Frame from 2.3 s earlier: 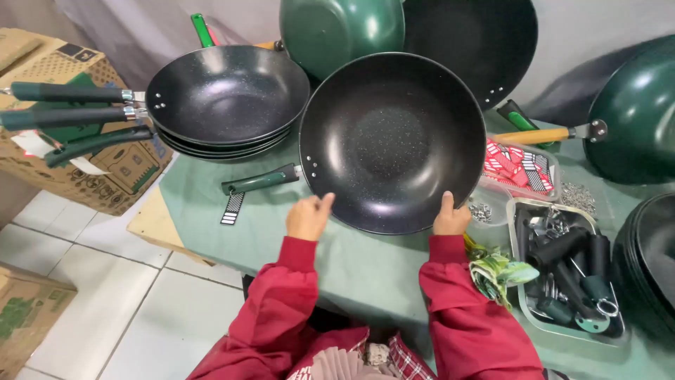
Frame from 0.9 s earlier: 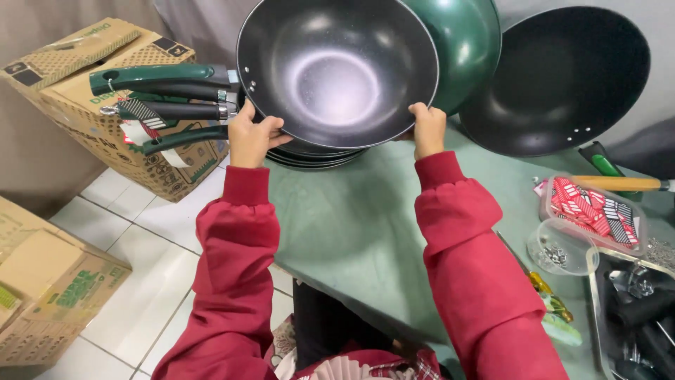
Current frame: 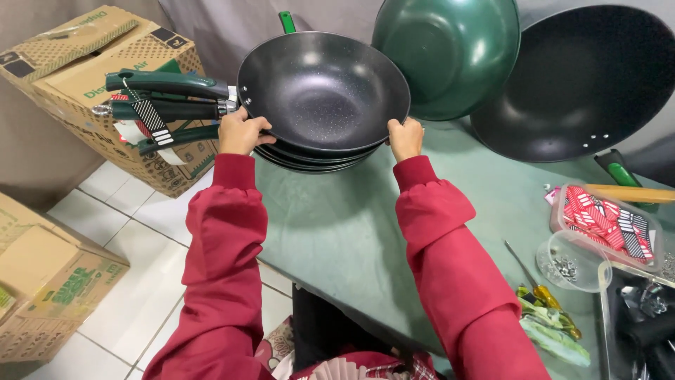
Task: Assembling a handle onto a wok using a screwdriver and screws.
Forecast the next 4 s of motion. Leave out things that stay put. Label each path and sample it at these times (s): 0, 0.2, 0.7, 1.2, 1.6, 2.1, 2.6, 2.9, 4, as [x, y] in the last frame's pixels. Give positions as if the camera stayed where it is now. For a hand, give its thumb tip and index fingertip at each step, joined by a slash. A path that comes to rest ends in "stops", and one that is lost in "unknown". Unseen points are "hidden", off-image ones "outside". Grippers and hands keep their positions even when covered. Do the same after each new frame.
black wok with green handle and tag: [324, 92] [321, 99] [319, 98] [307, 99] stops
green wok body with black interior: outside outside outside outside outside outside outside outside [572, 198]
left hand: [265, 126]/[247, 106] [261, 127]/[262, 124] [261, 130]/[242, 114] [279, 121]/[252, 95] [499, 204]/[513, 195] outside outside outside [488, 238]/[469, 212]
right hand: [394, 125]/[391, 129] [391, 128]/[388, 130] [387, 131]/[394, 123] [404, 138]/[414, 126] [537, 204]/[536, 191] outside outside outside [533, 270]/[516, 263]

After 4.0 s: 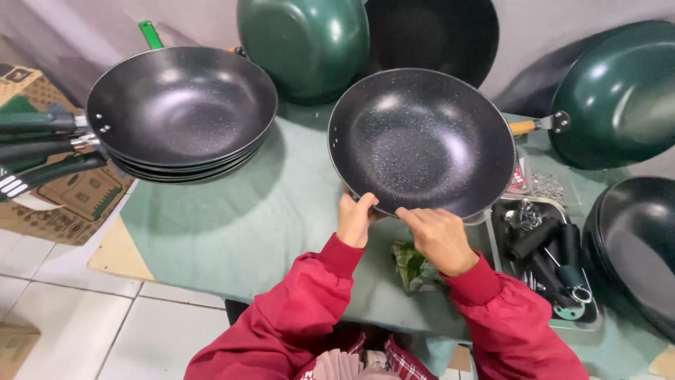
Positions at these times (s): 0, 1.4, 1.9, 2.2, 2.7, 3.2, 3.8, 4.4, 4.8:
green wok body with black interior: [422, 145] [396, 148] [375, 122] [365, 154] [362, 169] [362, 158] [377, 141] [386, 140] [392, 136]
long black handle with metal bracket: [551, 279] [551, 279] [551, 279] [551, 279] [551, 279] [551, 279] [551, 279] [551, 267] [552, 260]
left hand: [377, 199]/[362, 179] [378, 204]/[366, 212] [328, 164]/[343, 174] [315, 176]/[332, 172] [325, 206]/[325, 194] [352, 200]/[363, 186] [352, 176]/[387, 176] [353, 182]/[386, 186] [358, 181]/[374, 213]
right hand: [415, 217]/[401, 215] [436, 199]/[431, 184] [369, 251]/[391, 217] [382, 243]/[407, 218] [414, 228]/[410, 209] [402, 217]/[412, 194] [401, 201]/[420, 176] [561, 236]/[554, 228] [555, 281]/[548, 255]

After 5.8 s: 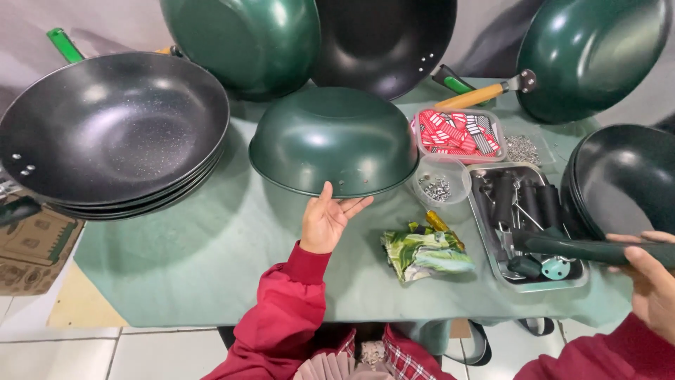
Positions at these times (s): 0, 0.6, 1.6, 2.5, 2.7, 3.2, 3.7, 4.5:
long black handle with metal bracket: [591, 250] [446, 227] [345, 256] [340, 257] [340, 255] [338, 255] [338, 256] [348, 254]
left hand: [325, 185]/[335, 223] [319, 167]/[329, 212] [340, 191]/[343, 181] [335, 187]/[351, 197] [333, 187]/[347, 195] [333, 187]/[348, 199] [334, 187]/[348, 195] [338, 193]/[339, 185]
right hand: [630, 251]/[639, 231] [481, 271]/[505, 253] [349, 310]/[353, 295] [342, 306]/[336, 277] [340, 304]/[335, 277] [335, 305]/[333, 278] [345, 297]/[334, 278] [439, 179]/[442, 177]

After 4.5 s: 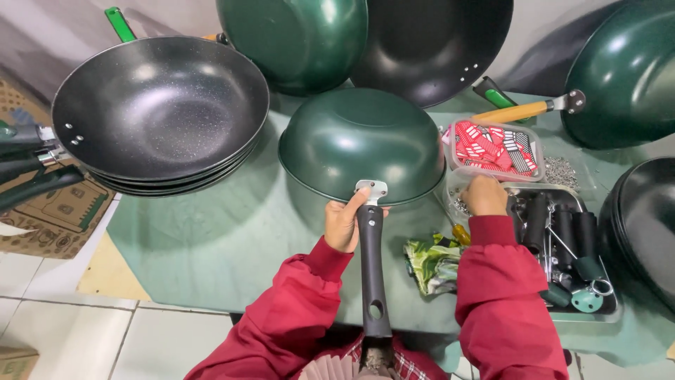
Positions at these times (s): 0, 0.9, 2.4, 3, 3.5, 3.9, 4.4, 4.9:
small silver screw: hidden [399, 209] hidden [377, 191] stops
right hand: [467, 195]/[470, 193] [403, 217]/[403, 208] [369, 182]/[373, 177] [395, 211]/[385, 207] [460, 194]/[455, 190] [456, 196]/[455, 194] [463, 191]/[464, 188] [464, 188]/[465, 184]

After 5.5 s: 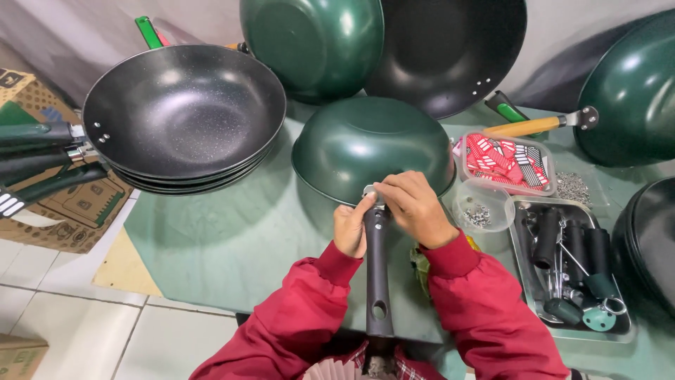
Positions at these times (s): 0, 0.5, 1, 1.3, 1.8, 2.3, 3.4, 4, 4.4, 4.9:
right hand: [384, 188]/[376, 187] [384, 190]/[377, 193] [382, 191]/[378, 190] [384, 185]/[378, 184] [389, 192]/[383, 195] [383, 188]/[386, 193] [381, 191]/[379, 192] [381, 188]/[382, 191] [382, 189]/[380, 189] [410, 187]/[387, 189]

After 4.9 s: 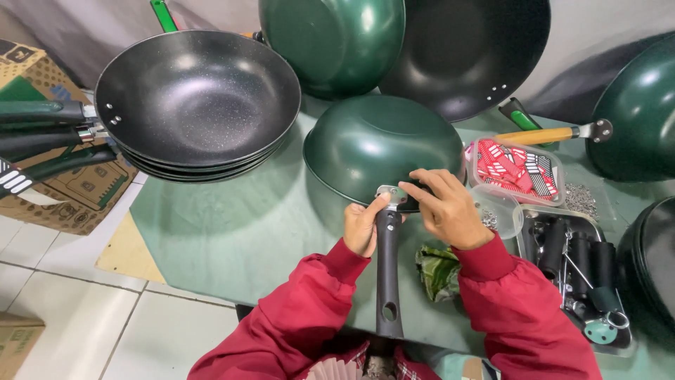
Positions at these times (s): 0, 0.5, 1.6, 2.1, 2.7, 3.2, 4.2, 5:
right hand: [426, 188]/[403, 188] [423, 191]/[397, 190] [421, 191]/[400, 192] [422, 188]/[399, 189] [397, 189]/[394, 189] [405, 188]/[401, 182] [488, 206]/[487, 205] [480, 207]/[480, 204]

